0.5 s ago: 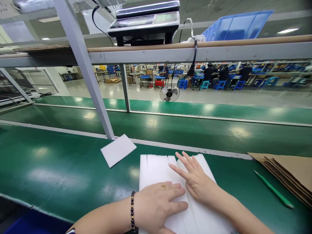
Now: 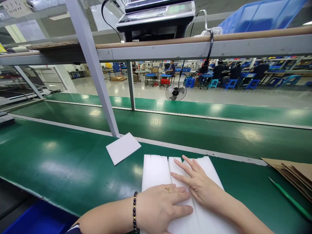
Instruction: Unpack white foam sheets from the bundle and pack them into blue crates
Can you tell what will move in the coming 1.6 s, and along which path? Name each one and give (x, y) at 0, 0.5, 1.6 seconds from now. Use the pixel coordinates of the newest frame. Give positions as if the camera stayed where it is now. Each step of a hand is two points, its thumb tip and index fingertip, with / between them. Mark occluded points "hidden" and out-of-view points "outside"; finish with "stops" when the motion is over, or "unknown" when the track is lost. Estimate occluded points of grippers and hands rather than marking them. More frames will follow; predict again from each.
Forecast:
stack of white foam sheets: (158, 185) (158, 183) (158, 179)
left hand: outside/(194, 211) outside/(194, 208) (180, 229)/(194, 212)
right hand: (187, 183)/(172, 175) (178, 188)/(167, 167) (170, 189)/(160, 171)

